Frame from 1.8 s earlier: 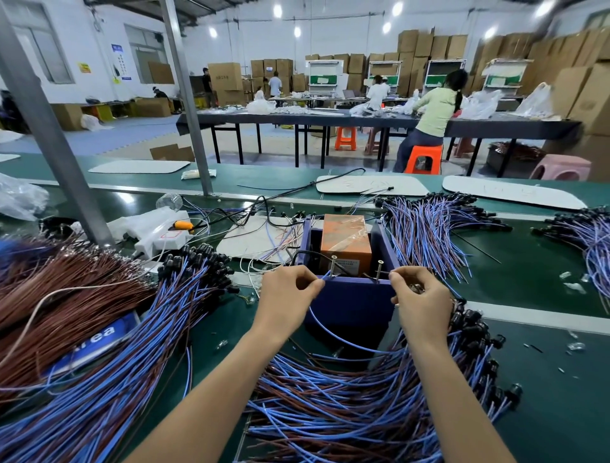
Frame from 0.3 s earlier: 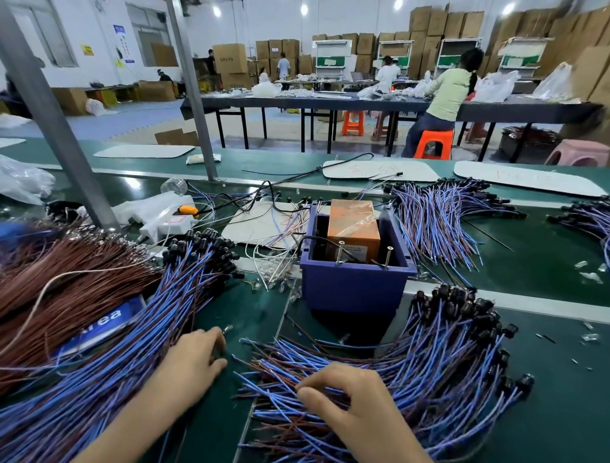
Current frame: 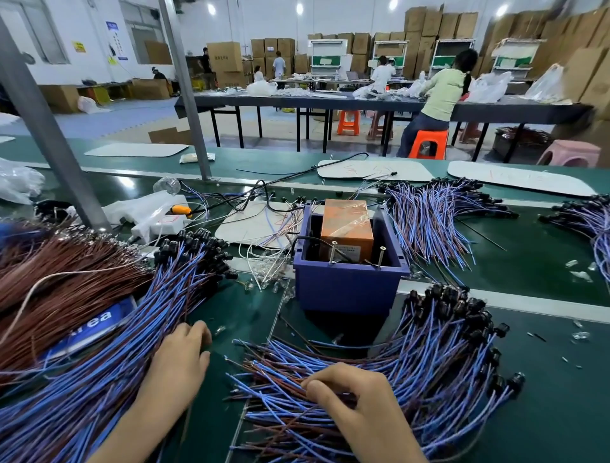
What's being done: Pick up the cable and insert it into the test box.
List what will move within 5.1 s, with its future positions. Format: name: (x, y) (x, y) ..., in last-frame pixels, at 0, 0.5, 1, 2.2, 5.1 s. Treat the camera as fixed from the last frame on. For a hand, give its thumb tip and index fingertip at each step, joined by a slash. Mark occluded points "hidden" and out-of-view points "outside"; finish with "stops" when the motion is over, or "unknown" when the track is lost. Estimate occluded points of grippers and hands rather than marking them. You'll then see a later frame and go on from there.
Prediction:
blue and brown cable with black socket: hidden (186, 329) (317, 329) (315, 306) hidden
left hand: (211, 345)/(209, 336) (186, 354)/(190, 330) (311, 331)/(318, 312) (318, 292)/(318, 288) unknown
right hand: (305, 380)/(298, 383) (323, 376)/(312, 387) (329, 330)/(315, 329) (314, 298)/(305, 301) unknown

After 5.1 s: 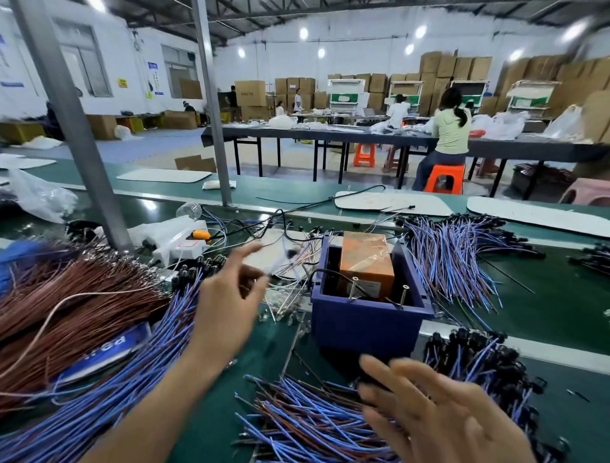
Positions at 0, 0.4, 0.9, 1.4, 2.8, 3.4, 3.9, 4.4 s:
blue and brown cable with black socket: hidden (353, 369) (380, 393) (374, 396) (390, 419) (405, 400) hidden hidden
blue and brown cable with black socket: hidden hidden hidden hidden hidden hidden (212, 326) (319, 367)

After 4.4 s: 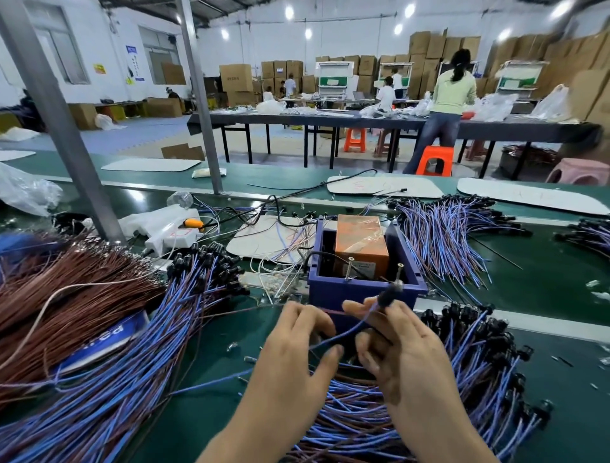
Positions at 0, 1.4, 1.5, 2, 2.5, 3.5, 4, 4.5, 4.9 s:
blue and brown cable with black socket: (319, 344) (342, 347) (338, 340) (384, 358) (388, 360) hidden hidden hidden hidden
blue and brown cable with black socket: hidden hidden hidden hidden hidden hidden (284, 321) (374, 329) (378, 365)
left hand: (338, 348)/(342, 340) (336, 341)/(328, 339) (341, 329)/(337, 324) (366, 293)/(367, 297) (351, 286)/(358, 290) (203, 307)/(192, 281) (312, 313)/(323, 297) (297, 360)/(305, 369) (309, 345)/(309, 345)
right hand: (380, 300)/(360, 306) (341, 346)/(331, 334) (345, 341)/(336, 336) (387, 314)/(384, 307) (411, 313)/(408, 304) (320, 373)/(308, 382) (325, 326)/(305, 330) (503, 290)/(484, 289) (438, 306)/(438, 295)

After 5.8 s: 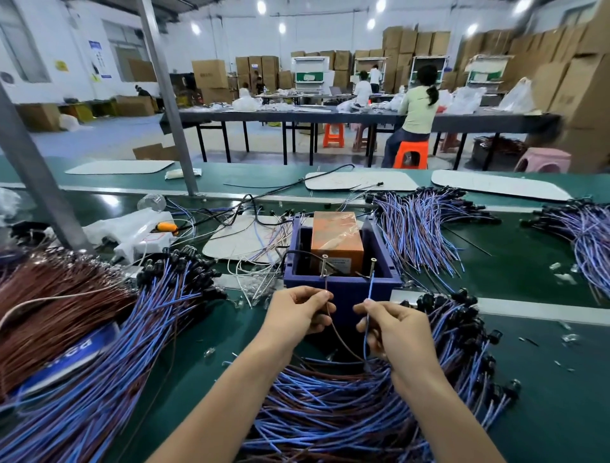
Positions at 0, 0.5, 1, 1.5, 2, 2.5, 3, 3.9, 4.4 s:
blue and brown cable with black socket: (366, 360) (367, 361) (368, 360) (368, 362) (369, 362) (366, 363) (336, 363) hidden hidden
blue and brown cable with black socket: hidden hidden hidden hidden hidden hidden hidden (312, 326) (357, 371)
left hand: (327, 292)/(335, 297) (320, 289)/(327, 293) (317, 290)/(324, 294) (314, 295)/(321, 300) (316, 296)/(323, 302) (319, 295)/(324, 301) (234, 315)/(254, 311) (307, 336)/(314, 338) (271, 364)/(275, 365)
right hand: (366, 300)/(353, 313) (364, 298)/(351, 309) (370, 299)/(354, 308) (378, 309)/(364, 311) (378, 310)/(364, 312) (375, 308)/(361, 308) (317, 354)/(318, 372) (381, 299)/(351, 286) (427, 315)/(422, 311)

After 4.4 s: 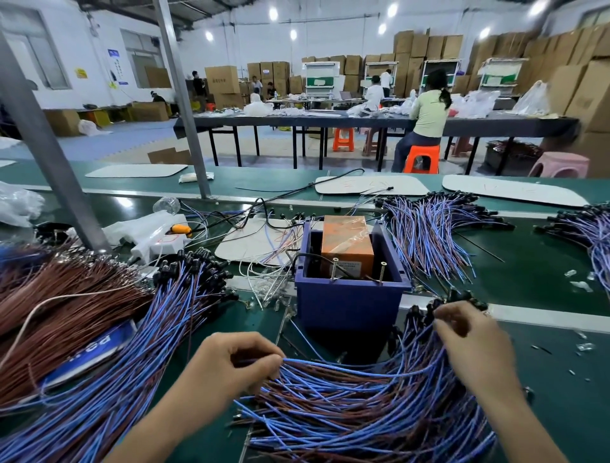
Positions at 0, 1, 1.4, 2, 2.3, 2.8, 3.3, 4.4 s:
blue and brown cable with black socket: (367, 373) (371, 360) (371, 363) (370, 364) (371, 365) hidden hidden hidden
blue and brown cable with black socket: hidden hidden hidden hidden hidden hidden (184, 303) (364, 355)
left hand: (283, 363)/(287, 364) (335, 304)/(342, 307) (338, 302)/(348, 306) (342, 306)/(353, 311) (342, 306)/(353, 310) (236, 337)/(240, 321) (186, 326)/(196, 305) (287, 375)/(294, 373)
right hand: (437, 320)/(432, 315) (386, 311)/(382, 308) (386, 314)/(381, 307) (393, 319)/(386, 310) (397, 317)/(391, 310) (332, 380)/(321, 377) (325, 380)/(314, 380) (455, 312)/(461, 304)

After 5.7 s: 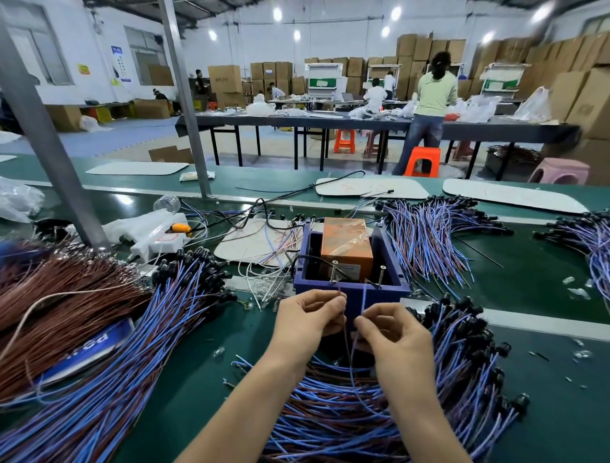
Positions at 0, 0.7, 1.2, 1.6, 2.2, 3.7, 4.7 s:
blue and brown cable with black socket: (357, 387) (370, 390) (339, 366) hidden hidden hidden hidden
blue and brown cable with black socket: hidden hidden hidden (210, 324) (325, 338) (341, 364) (372, 373)
left hand: (345, 302)/(348, 298) (339, 300)/(342, 298) (309, 298)/(315, 291) (209, 325)/(220, 319) (329, 342)/(319, 340) (339, 315)/(344, 314) (334, 304)/(346, 303)
right hand: (355, 319)/(360, 319) (379, 313)/(379, 311) (342, 345)/(335, 335) (322, 371)/(314, 366) (347, 320)/(328, 319) (332, 333)/(333, 328) (362, 328)/(352, 321)

